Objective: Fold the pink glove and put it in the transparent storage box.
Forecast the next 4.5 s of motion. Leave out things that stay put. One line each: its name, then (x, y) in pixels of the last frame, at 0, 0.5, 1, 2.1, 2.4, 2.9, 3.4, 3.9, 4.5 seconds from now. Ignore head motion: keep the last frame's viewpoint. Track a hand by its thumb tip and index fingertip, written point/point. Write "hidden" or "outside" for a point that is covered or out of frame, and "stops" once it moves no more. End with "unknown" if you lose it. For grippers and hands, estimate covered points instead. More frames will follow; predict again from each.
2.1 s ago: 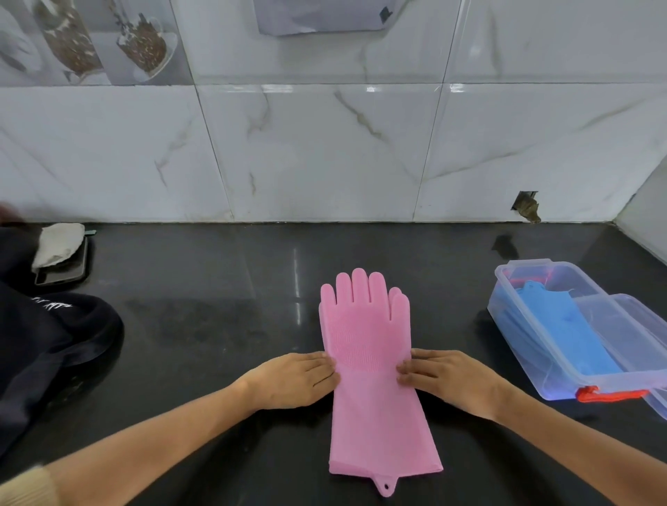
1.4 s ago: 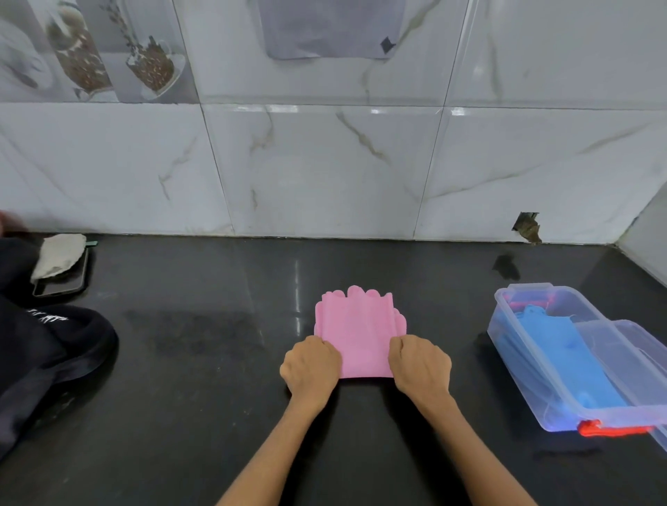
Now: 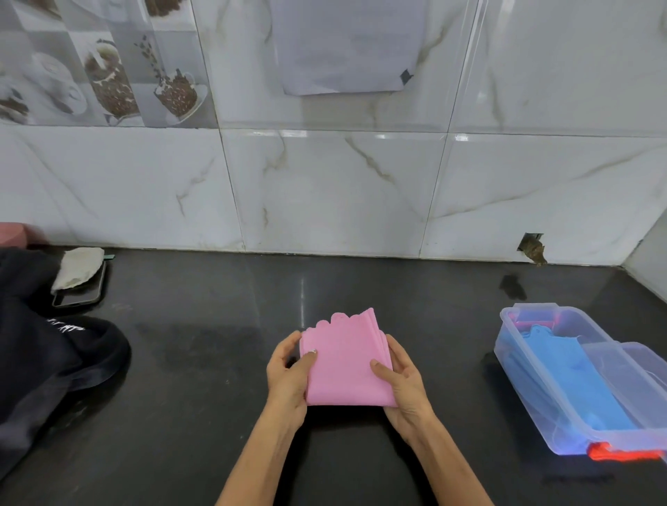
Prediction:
pink rubber glove: (347, 362) (361, 365) (514, 352) (424, 342) (385, 315) (373, 294) (366, 315) (367, 333) (359, 353)
transparent storage box with red buckles: (573, 381) (573, 381) (573, 381) (428, 375) (393, 368) (380, 373) stops
left hand: (317, 354)/(303, 334) (329, 345)/(335, 340) (503, 354)/(476, 324) (403, 334)/(405, 296) (356, 312)/(351, 274) (354, 299)/(335, 265) (364, 336)/(342, 291) (363, 352)/(355, 301) (364, 348)/(356, 298)
right hand: (366, 364)/(377, 337) (389, 365)/(395, 339) (577, 358)/(587, 326) (456, 338)/(457, 311) (420, 307)/(411, 275) (411, 280)/(390, 260) (392, 333)/(376, 296) (381, 353)/(376, 315) (348, 346)/(355, 298)

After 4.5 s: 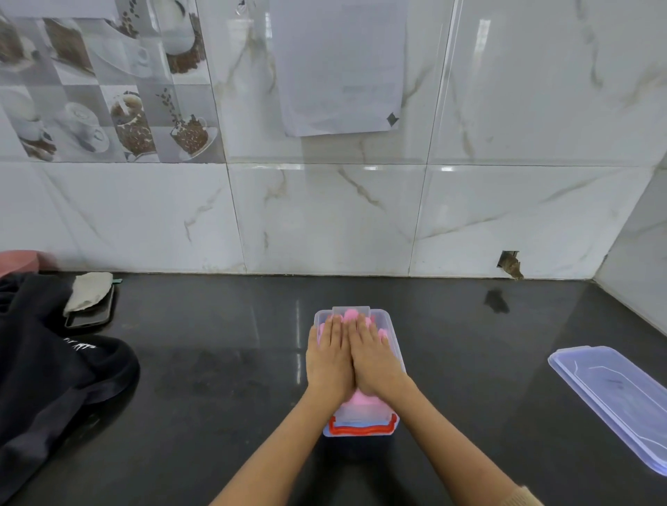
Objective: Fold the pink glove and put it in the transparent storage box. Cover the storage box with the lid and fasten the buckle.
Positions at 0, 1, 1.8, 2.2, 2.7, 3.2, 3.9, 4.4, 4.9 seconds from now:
transparent plastic lid: (617, 402) (617, 402) (617, 402) (617, 402) (631, 411) (526, 351) (349, 359) (358, 360) (360, 363)
left hand: (358, 357)/(350, 311) (429, 333)/(427, 292) (597, 373)/(572, 340) (597, 363)/(566, 338) (565, 352)/(572, 359) (470, 325)/(468, 306) (302, 312)/(318, 307) (334, 307)/(349, 305) (317, 314)/(307, 301)
right hand: (344, 355)/(349, 311) (438, 334)/(426, 295) outside outside outside (589, 372)/(619, 357) (396, 338)/(393, 348) (388, 351)/(398, 346) (391, 303)/(400, 291)

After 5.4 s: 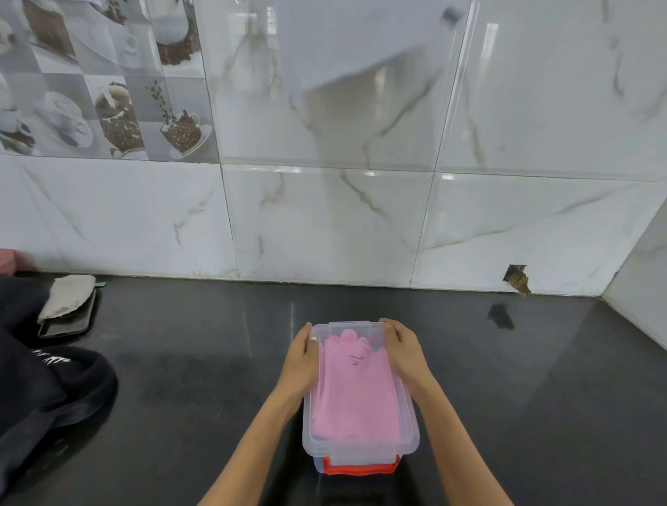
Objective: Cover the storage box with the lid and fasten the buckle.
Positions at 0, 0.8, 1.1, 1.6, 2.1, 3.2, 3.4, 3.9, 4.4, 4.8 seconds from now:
left hand: (312, 336)/(308, 320) (325, 374)/(298, 342) (321, 395)/(302, 358) (332, 330)/(324, 297) (342, 375)/(312, 353) (349, 369)/(341, 335) stops
right hand: (389, 325)/(381, 319) (400, 376)/(405, 356) (404, 391)/(403, 367) (393, 379)/(387, 359) (386, 348)/(388, 323) (362, 380)/(369, 346) (363, 379)/(370, 346) (417, 407)/(452, 395) (413, 408)/(408, 401) (412, 407)/(449, 384)

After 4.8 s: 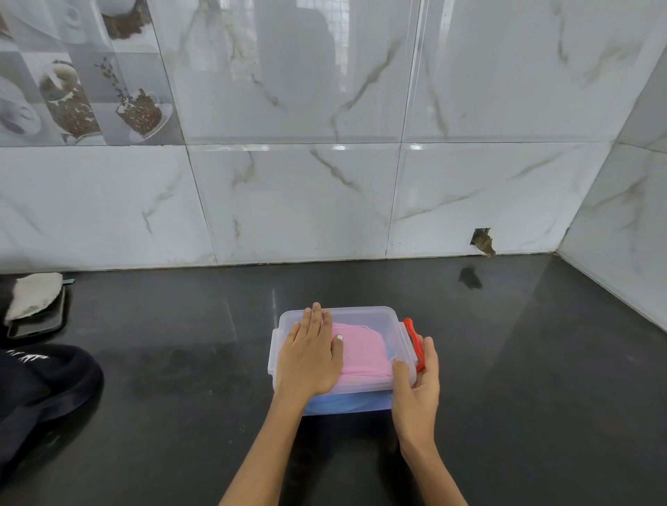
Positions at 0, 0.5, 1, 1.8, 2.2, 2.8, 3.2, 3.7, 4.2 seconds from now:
left hand: (336, 331)/(324, 302) (336, 331)/(323, 302) (336, 331)/(323, 302) (331, 331)/(324, 306) (284, 345)/(236, 382) (294, 348)/(247, 357) (285, 342)/(263, 327) (281, 340)/(264, 322) (264, 301)/(259, 298)
right hand: (393, 358)/(425, 336) (402, 354)/(427, 332) (402, 354)/(418, 328) (341, 336)/(344, 307) (342, 336)/(345, 306) (342, 336)/(345, 305) (343, 334)/(346, 304) (343, 335)/(347, 305) (409, 297)/(403, 296)

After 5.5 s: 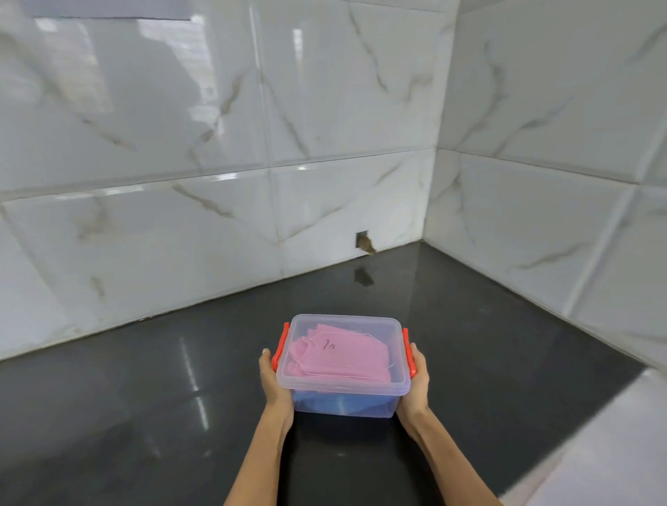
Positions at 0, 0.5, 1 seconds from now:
pink rubber glove: (340, 355) (354, 338) (364, 337)
transparent storage box with red buckles: (344, 366) (360, 353) (369, 351)
transparent plastic lid: (344, 353) (358, 340) (369, 340)
left hand: (271, 349)/(301, 352) (319, 355)/(297, 341) (347, 356)/(324, 333)
right hand: (408, 344)/(382, 348) (417, 354)/(408, 350) (419, 352)/(415, 358)

